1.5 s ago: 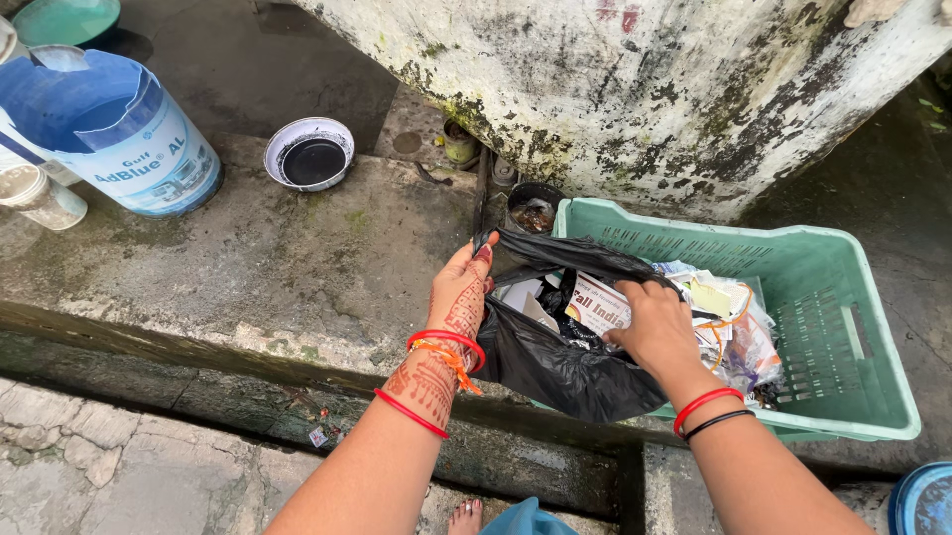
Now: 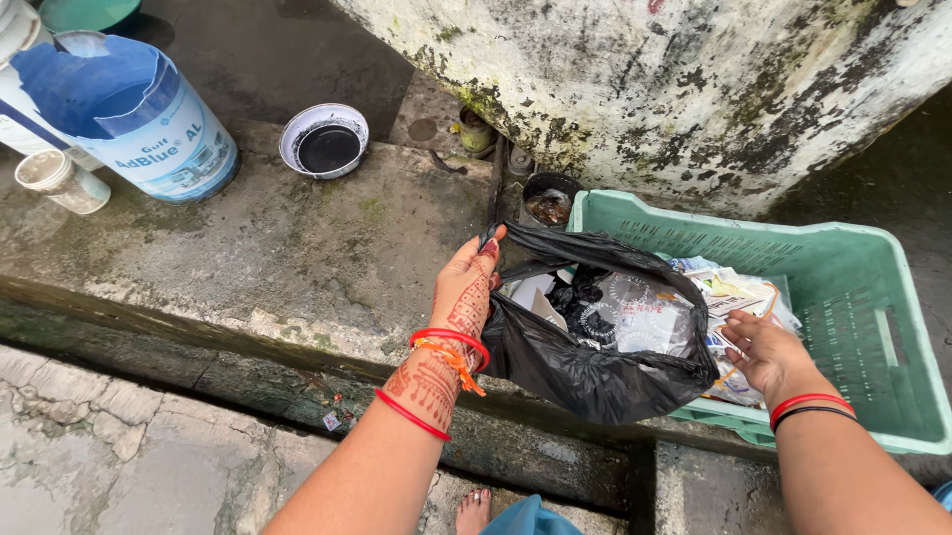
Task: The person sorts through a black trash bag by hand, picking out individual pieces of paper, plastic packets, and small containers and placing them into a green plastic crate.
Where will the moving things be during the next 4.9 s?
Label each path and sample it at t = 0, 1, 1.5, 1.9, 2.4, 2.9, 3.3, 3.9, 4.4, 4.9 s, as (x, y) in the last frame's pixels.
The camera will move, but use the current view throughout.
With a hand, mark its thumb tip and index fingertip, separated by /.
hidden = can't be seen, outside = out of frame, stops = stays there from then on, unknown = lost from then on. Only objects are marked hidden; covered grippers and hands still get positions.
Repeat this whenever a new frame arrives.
clear plastic tray: (628, 312) (628, 312) (634, 312) (627, 310) (622, 302) (645, 241) (702, 222) (791, 345) (774, 365) (759, 370)
right hand: (733, 324)/(733, 313) (676, 310)/(667, 306) (666, 336)/(678, 297) (662, 322)/(682, 286) (669, 298)/(653, 272) (752, 209)/(733, 193) (855, 205)/(836, 184) (855, 347)/(842, 338) (772, 405)/(764, 391) (779, 369)/(787, 350)

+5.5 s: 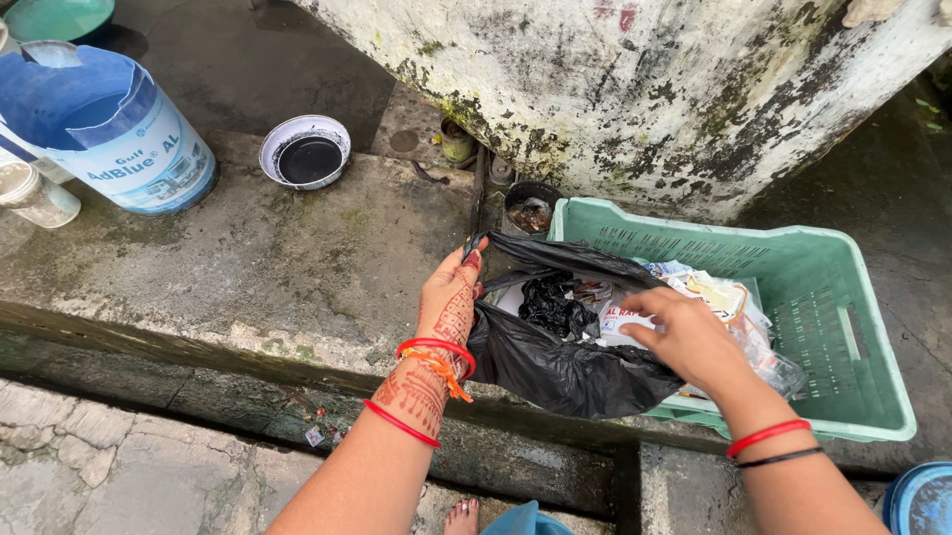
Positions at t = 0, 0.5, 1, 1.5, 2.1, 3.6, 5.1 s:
small crumpled black plastic bag: (556, 306) (546, 306) (568, 309) (597, 305) (707, 212) (735, 315) (735, 315)
right hand: (624, 328)/(626, 308) (564, 344)/(526, 287) (566, 314)/(567, 302) (629, 295)/(621, 278) (809, 213)/(819, 200) (713, 362)/(706, 349) (573, 312)/(561, 301)

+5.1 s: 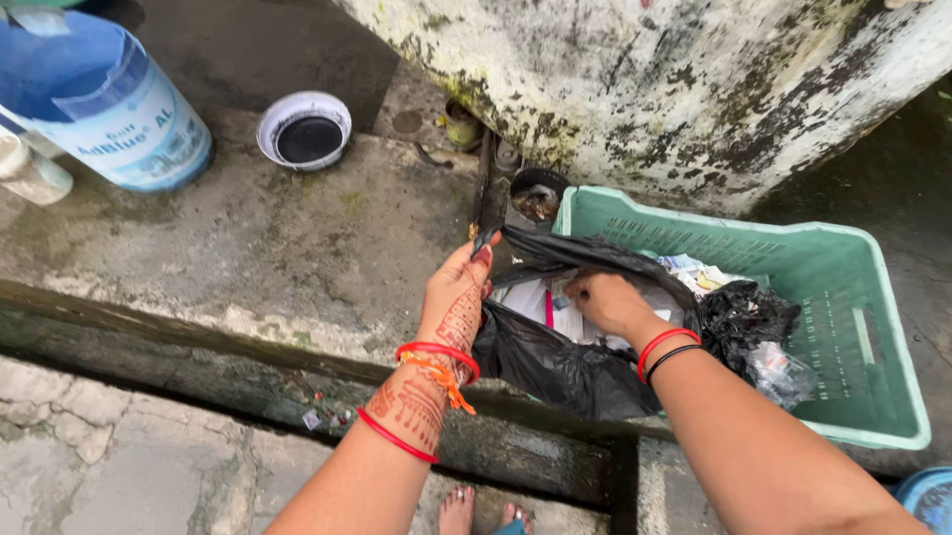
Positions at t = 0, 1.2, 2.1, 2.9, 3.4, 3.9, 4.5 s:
small newspaper scrap: (565, 294) (707, 282) stops
crumpled printed wrapper: (607, 286) (607, 286) (602, 289) (607, 294) (617, 306) (624, 309) (634, 315)
left hand: (489, 249)/(496, 235) (493, 249)/(501, 235) (493, 252)/(502, 240) (495, 250)/(504, 238) (500, 247)/(510, 236) (506, 240)/(514, 229) (505, 237)/(515, 226)
right hand: (580, 305)/(569, 293) (715, 303)/(713, 302) (600, 320)/(607, 302) (596, 312)/(614, 294) (609, 321)/(624, 303) (624, 337)/(637, 307) (632, 337)/(650, 308)

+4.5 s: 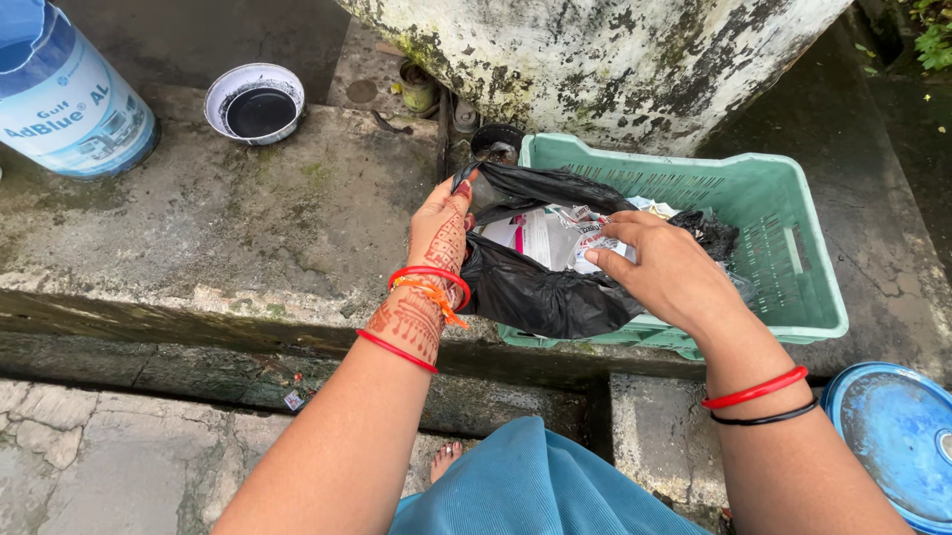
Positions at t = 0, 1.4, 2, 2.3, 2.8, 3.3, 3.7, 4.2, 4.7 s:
crumpled printed wrapper: (593, 238) (667, 210) stops
folded white paper: (500, 233) (500, 233) (500, 233) (500, 233) (500, 233) (500, 233) (498, 238) (510, 235) (652, 218)
right hand: (593, 255)/(607, 231) (709, 232)/(697, 243) (692, 204)/(686, 208) (586, 248)/(582, 243) (554, 298)/(516, 259) (550, 277)/(529, 272) (517, 256)/(498, 236) (528, 230)/(518, 232) (675, 223)/(671, 222)

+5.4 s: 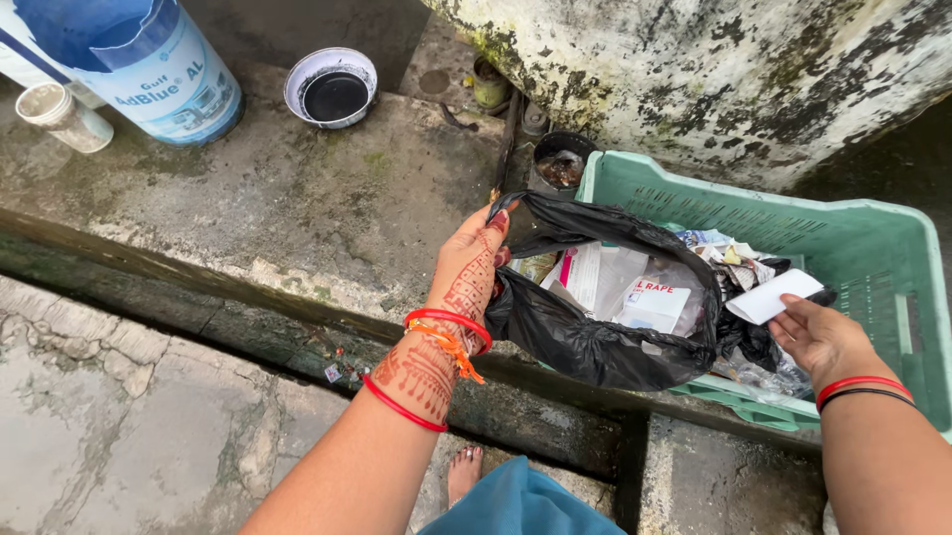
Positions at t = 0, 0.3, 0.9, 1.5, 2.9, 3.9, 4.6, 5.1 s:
packet with pink stripe: (579, 273) (579, 273) (579, 273) (579, 273) (581, 269) (620, 276) (724, 252) hidden
right hand: (790, 303)/(791, 302) (784, 304)/(782, 306) (814, 273)/(806, 272) (586, 266)/(596, 248) (618, 274)/(618, 261) (646, 279)/(631, 276) (726, 291)/(736, 277) (742, 259)/(754, 255)

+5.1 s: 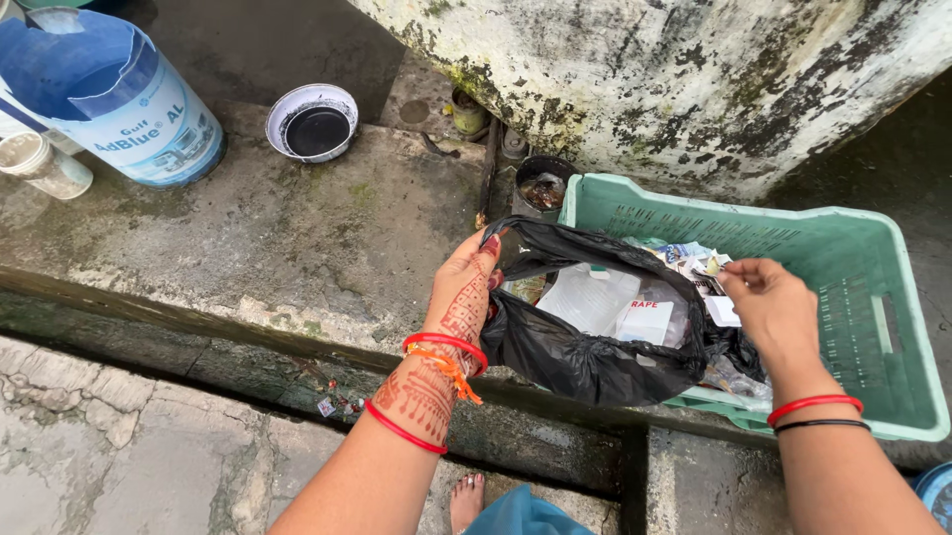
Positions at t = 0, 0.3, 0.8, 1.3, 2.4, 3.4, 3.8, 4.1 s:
tiny pale scrap: hidden hidden hidden (599, 288) (715, 267) hidden hidden hidden
left hand: (496, 238)/(505, 227) (496, 238)/(504, 225) (499, 250)/(507, 237) (499, 247)/(508, 235) (497, 246)/(506, 233) (501, 254)/(512, 243) (502, 261)/(511, 250) (503, 263)/(512, 251)
right hand: (723, 276)/(734, 271) (677, 290)/(677, 293) (592, 306)/(587, 268) (615, 298)/(611, 282) (730, 268)/(725, 265) (636, 357)/(619, 344) (650, 316)/(635, 303) (647, 354)/(625, 338)

